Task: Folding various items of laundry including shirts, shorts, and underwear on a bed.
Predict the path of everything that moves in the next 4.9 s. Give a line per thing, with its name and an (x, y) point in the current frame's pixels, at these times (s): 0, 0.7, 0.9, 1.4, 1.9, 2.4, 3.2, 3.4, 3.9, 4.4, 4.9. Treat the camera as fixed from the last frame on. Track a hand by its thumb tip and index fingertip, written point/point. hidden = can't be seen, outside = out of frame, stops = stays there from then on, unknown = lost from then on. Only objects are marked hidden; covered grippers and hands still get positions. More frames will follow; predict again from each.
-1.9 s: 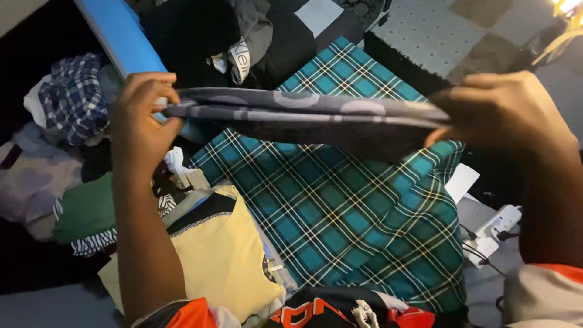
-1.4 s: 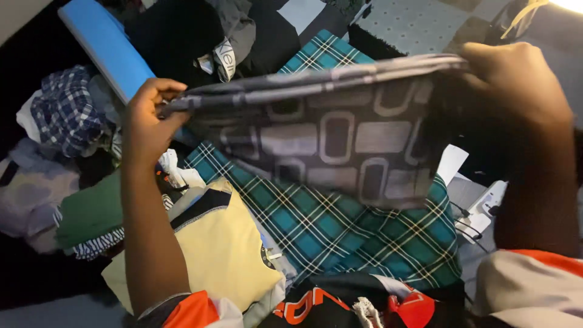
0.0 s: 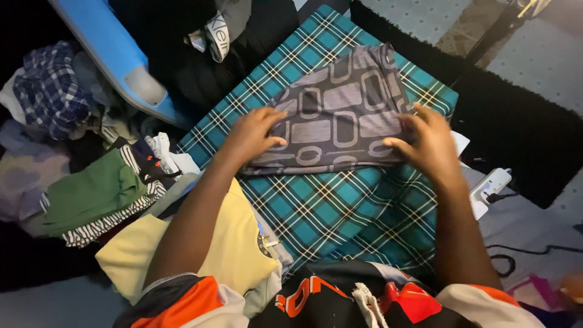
grey patterned shorts: (335, 117) (341, 116) (343, 117) (342, 117) (344, 114) (341, 114) (340, 118) (340, 117) (340, 118) (343, 114) (347, 114)
left hand: (284, 147)/(280, 121) (273, 117)/(265, 113) (276, 124)/(264, 120) (269, 122)/(249, 103) (270, 143)/(245, 133) (275, 172)/(273, 158) (273, 176)/(270, 168) (272, 178)/(270, 170) (283, 164)/(276, 158) (283, 176)/(294, 118) (281, 181)/(295, 120)
right hand: (384, 150)/(398, 124) (319, 156)/(323, 130) (319, 156)/(324, 130) (318, 159)/(323, 132) (306, 171)/(305, 161) (316, 166)/(320, 157) (417, 156)/(414, 143) (415, 156)/(414, 145) (411, 156)/(413, 149) (346, 156)/(359, 123) (317, 156)/(326, 120)

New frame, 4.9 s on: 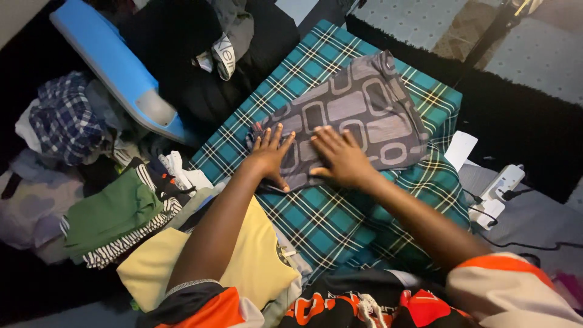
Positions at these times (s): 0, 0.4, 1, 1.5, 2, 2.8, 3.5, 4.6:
grey patterned shorts: (344, 123) (340, 127) (342, 128) (340, 132) (333, 141) (338, 141) stops
left hand: (283, 192)/(293, 132) (282, 194)/(293, 132) (282, 195)/(293, 134) (284, 196)/(295, 136) (284, 195)/(295, 134) (284, 194)/(295, 132) (283, 190)/(294, 129) (294, 155)/(290, 126)
right hand: (316, 166)/(323, 130) (335, 114)/(346, 80) (376, 72)/(395, 50) (378, 70)/(388, 56) (331, 131)/(336, 106) (306, 112)/(320, 82) (387, 132)/(423, 110) (338, 164)/(353, 132)

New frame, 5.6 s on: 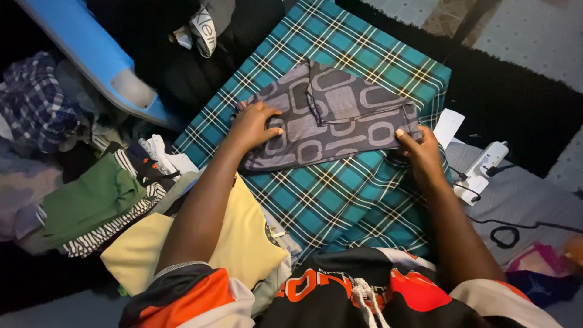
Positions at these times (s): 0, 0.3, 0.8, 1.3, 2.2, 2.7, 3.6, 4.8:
grey patterned shorts: (326, 118) (327, 119) (324, 121) (322, 123) (321, 121) (314, 113) (307, 118) (313, 118)
left hand: (282, 133)/(280, 112) (302, 122)/(295, 108) (332, 105)/(314, 95) (340, 69)/(329, 58) (341, 101)/(335, 83) (350, 135)/(358, 100) (337, 106)/(341, 94) (339, 102)/(336, 96)
right hand: (398, 133)/(405, 127) (404, 133)/(405, 129) (376, 140)/(384, 132) (324, 121)/(330, 99) (358, 95)/(362, 92) (391, 120)/(407, 112) (336, 121)/(349, 101) (377, 77)/(399, 70)

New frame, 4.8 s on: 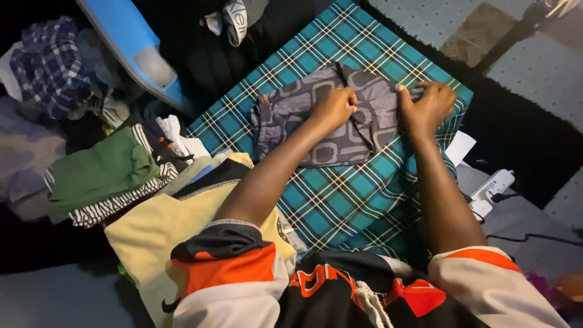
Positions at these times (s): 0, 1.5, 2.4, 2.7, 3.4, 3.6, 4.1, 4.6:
grey patterned shorts: (330, 120) (307, 127) (307, 121) (309, 121) (299, 124) (297, 123) stops
left hand: (358, 108)/(355, 102) (324, 115)/(308, 101) (306, 119)/(293, 106) (301, 119)/(289, 104) (278, 120)/(271, 115) (272, 121)/(266, 116) (290, 108)/(283, 97) (307, 132)/(305, 93)
right hand: (399, 89)/(421, 85) (333, 152)/(345, 123) (346, 135)/(354, 121) (354, 131)/(359, 123) (354, 130)/(357, 124) (354, 130)/(357, 125) (314, 175)/(319, 138) (299, 137)/(312, 107)

